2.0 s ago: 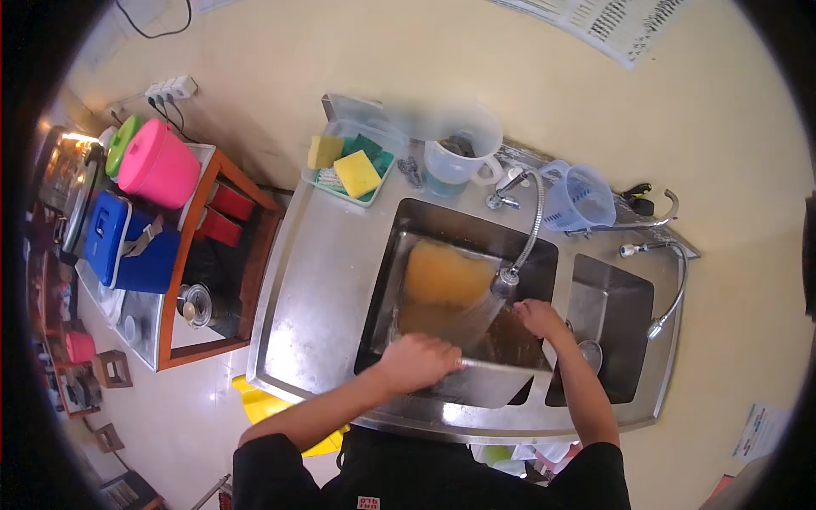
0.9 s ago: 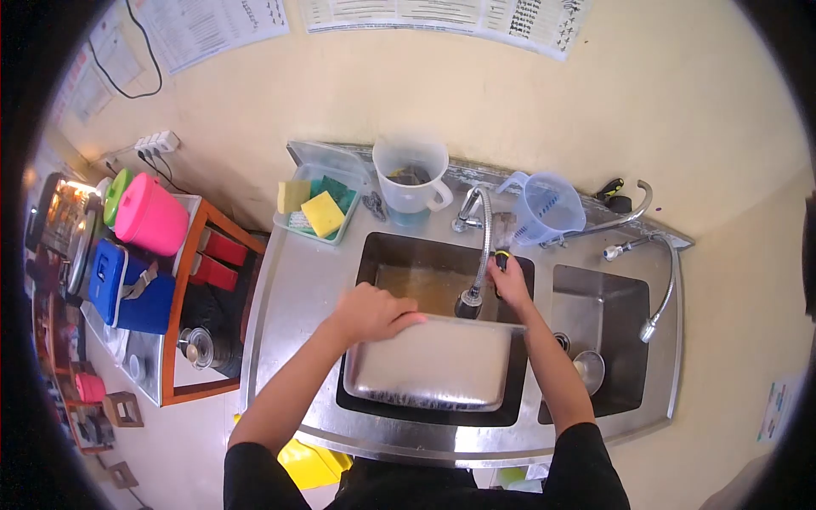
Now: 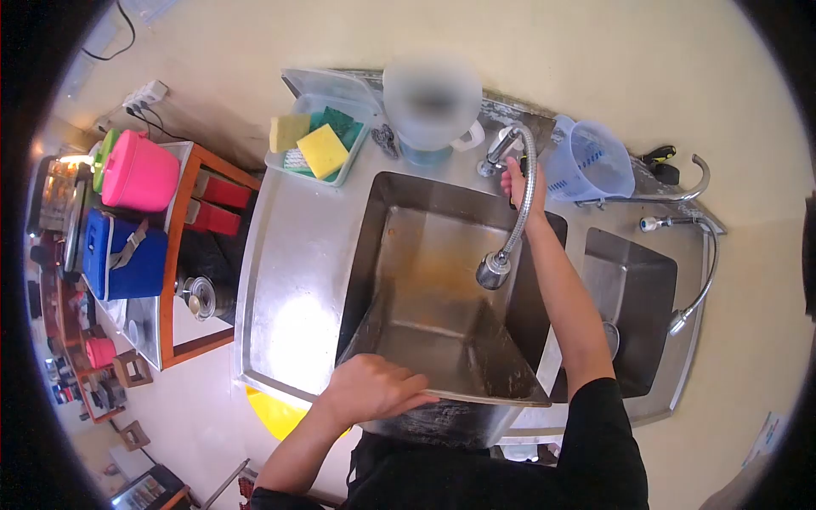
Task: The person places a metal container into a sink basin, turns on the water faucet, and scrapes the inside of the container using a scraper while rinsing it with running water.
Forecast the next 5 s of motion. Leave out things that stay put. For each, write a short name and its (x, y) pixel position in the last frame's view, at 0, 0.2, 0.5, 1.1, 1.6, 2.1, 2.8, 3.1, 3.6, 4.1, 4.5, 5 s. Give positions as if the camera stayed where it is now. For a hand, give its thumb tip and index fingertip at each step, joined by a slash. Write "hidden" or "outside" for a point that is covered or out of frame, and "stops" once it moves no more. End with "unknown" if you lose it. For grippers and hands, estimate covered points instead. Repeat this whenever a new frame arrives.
deep rectangular steel pan: (440, 360) (436, 359) (437, 357) (432, 325) (430, 292) (450, 277) (448, 270) (446, 270) (446, 257) (451, 257) (448, 254) (460, 256)
metal scraper with black and yellow handle: (522, 166) (536, 190) (495, 262) (473, 289) (454, 280) (452, 283) (489, 266) (457, 291) (416, 308) (429, 298) (438, 291) (418, 340)
left hand: (432, 399)/(406, 390) (424, 401)/(396, 394) (435, 402)/(408, 397) (413, 350)/(405, 331) (434, 321)/(427, 303) (449, 310)/(445, 293) (418, 296)/(415, 275) (423, 289)/(421, 264) (428, 273)/(421, 218) (416, 301)/(442, 230) (420, 295)/(452, 233) (446, 288)/(460, 240)
right hand: (510, 160)/(513, 168) (522, 184)/(522, 194) (503, 272)/(506, 279) (479, 299)/(483, 292) (456, 283)/(464, 284) (457, 284)/(460, 282) (490, 268)/(494, 265) (466, 298)/(467, 299) (417, 310)/(419, 318) (452, 284)/(449, 284) (444, 289)/(443, 282) (438, 347)/(419, 332)

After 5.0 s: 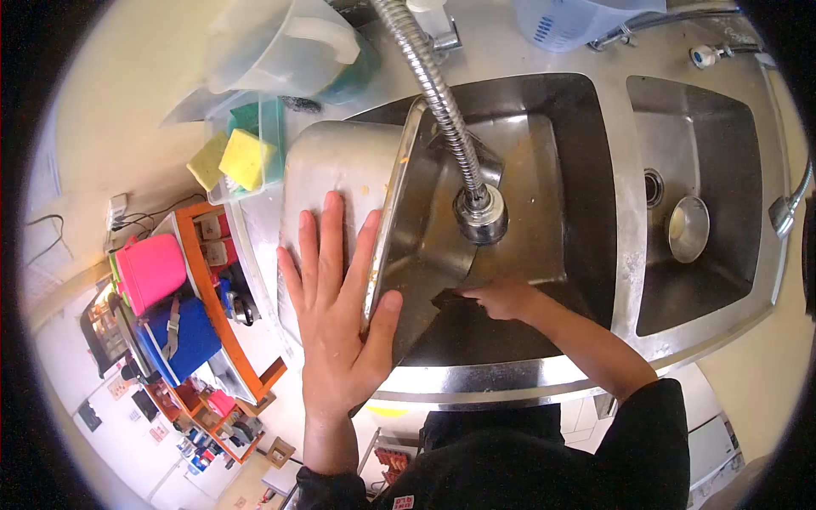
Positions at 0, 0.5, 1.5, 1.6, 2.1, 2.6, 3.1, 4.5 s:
deep rectangular steel pan: (386, 236) (412, 257) (440, 268) (441, 270) (424, 265) (431, 263) (408, 258) (402, 252)
metal scraper with black and yellow handle: (456, 298) (436, 315) hidden hidden (379, 353) (398, 363) (404, 355) (365, 331)
left hand: (386, 296)/(369, 214) (395, 309)/(371, 231) (402, 308)/(362, 229) (402, 308)/(359, 230) (377, 307)/(327, 244) (373, 310)/(335, 252) (307, 314)/(302, 256) (270, 334)/(297, 270)
right hand: (482, 299)/(455, 287) (458, 316)/(428, 301) (410, 326)/(398, 313) (406, 329)/(397, 319) (411, 366)/(411, 361) (423, 380)/(405, 368) (423, 367)/(394, 356) (361, 349)/(336, 328)

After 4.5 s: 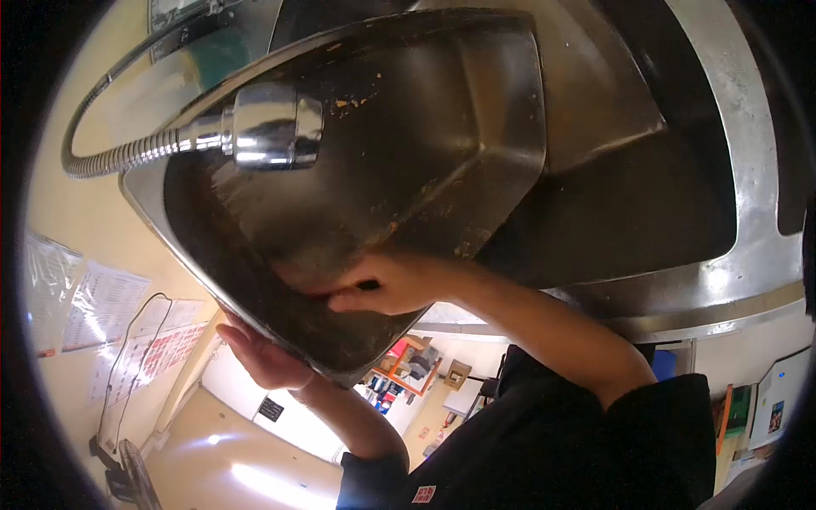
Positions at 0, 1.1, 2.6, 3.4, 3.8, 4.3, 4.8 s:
deep rectangular steel pan: (354, 185) (362, 175) (342, 199) (342, 196) (338, 200) (346, 189) (366, 175)
metal scraper with black and yellow handle: (351, 288) (291, 198) (286, 163) (262, 146) (272, 154) (264, 170) (302, 248)
left hand: (216, 335)/(223, 274) (235, 311)/(227, 263) (297, 316)/(244, 263) (303, 320)/(244, 264) (302, 321)/(245, 262) (299, 322)/(239, 267) (279, 318)/(231, 267)
right hand: (343, 312)/(317, 295) (304, 191)/(309, 194) (304, 144)/(307, 111) (297, 134)/(300, 99) (314, 156)/(316, 107) (282, 178)/(280, 139) (314, 259)/(282, 238)

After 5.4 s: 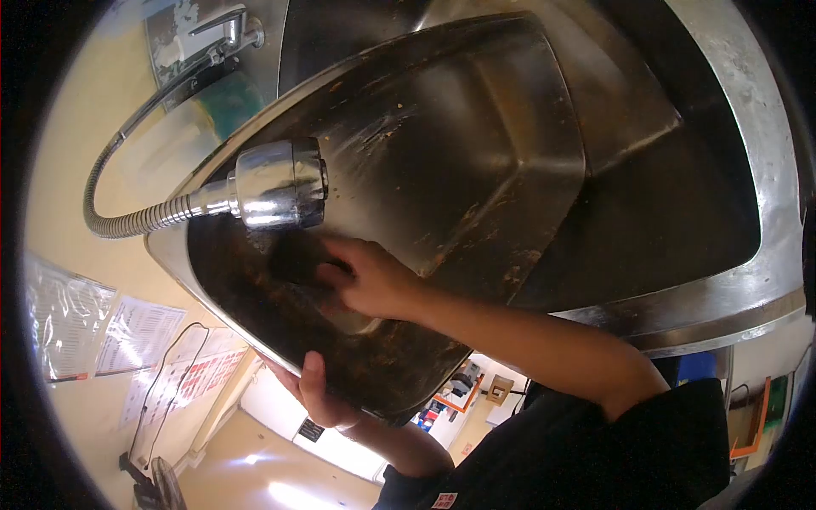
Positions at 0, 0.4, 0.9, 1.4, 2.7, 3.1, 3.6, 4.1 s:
metal scraper with black and yellow handle: (325, 268) (328, 275) (333, 292) (325, 289) (410, 274) (402, 273) (387, 257) (357, 249)
left hand: (309, 356)/(259, 316) (310, 359)/(259, 311) (311, 359)/(258, 310) (310, 359)/(257, 312) (241, 402)/(250, 313) (242, 398)/(255, 320) stops
right hand: (319, 268)/(309, 254) (321, 274)/(315, 269) (317, 274)/(313, 277) (305, 275)/(300, 281) (374, 286)/(381, 271) (359, 287)/(362, 271) (351, 283)/(353, 266) (323, 281)/(321, 266)

